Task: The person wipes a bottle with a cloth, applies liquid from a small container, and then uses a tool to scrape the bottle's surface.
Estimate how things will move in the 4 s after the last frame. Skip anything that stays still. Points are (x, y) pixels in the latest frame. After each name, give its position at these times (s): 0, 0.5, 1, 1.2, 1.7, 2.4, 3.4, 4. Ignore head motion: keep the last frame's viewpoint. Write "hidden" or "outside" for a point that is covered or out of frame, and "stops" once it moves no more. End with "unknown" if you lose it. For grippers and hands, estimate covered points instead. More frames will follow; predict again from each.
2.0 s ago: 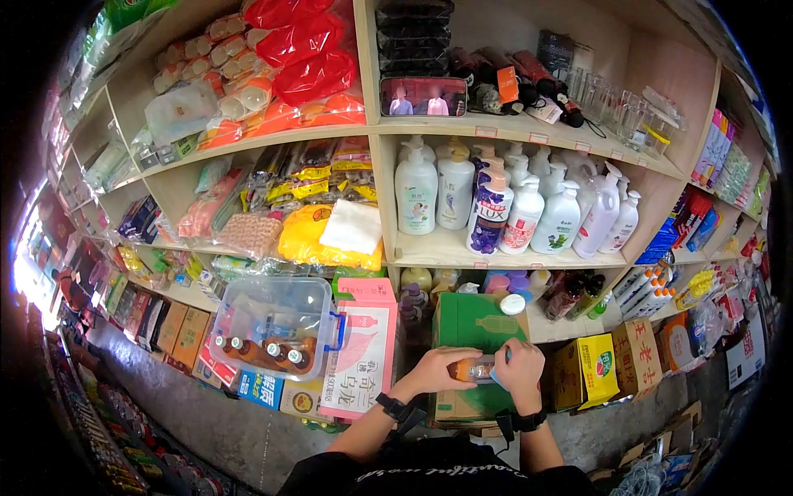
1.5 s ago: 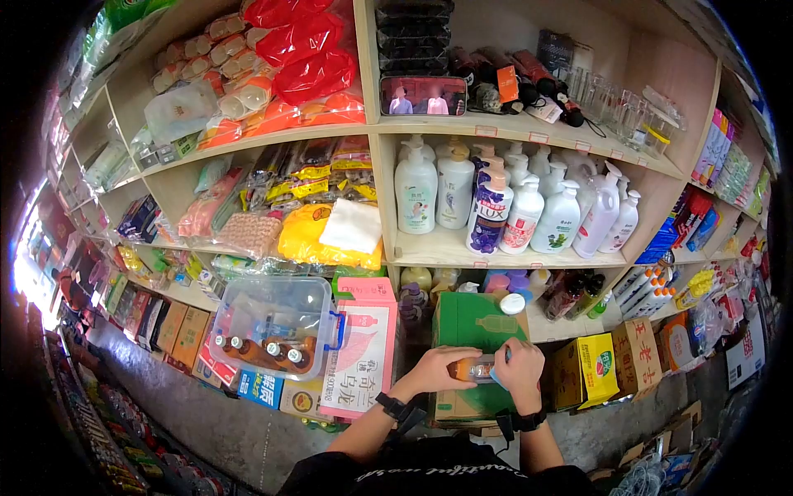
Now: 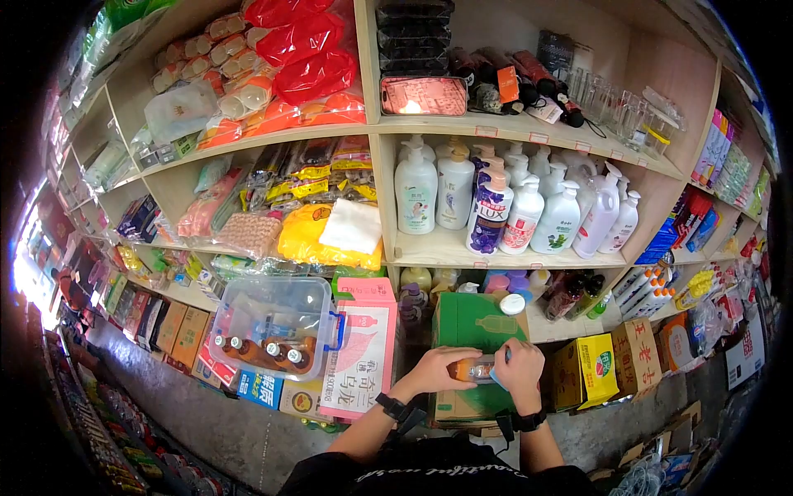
plastic bottle of amber drink: (473, 370) (474, 369) (482, 370) (485, 372) stops

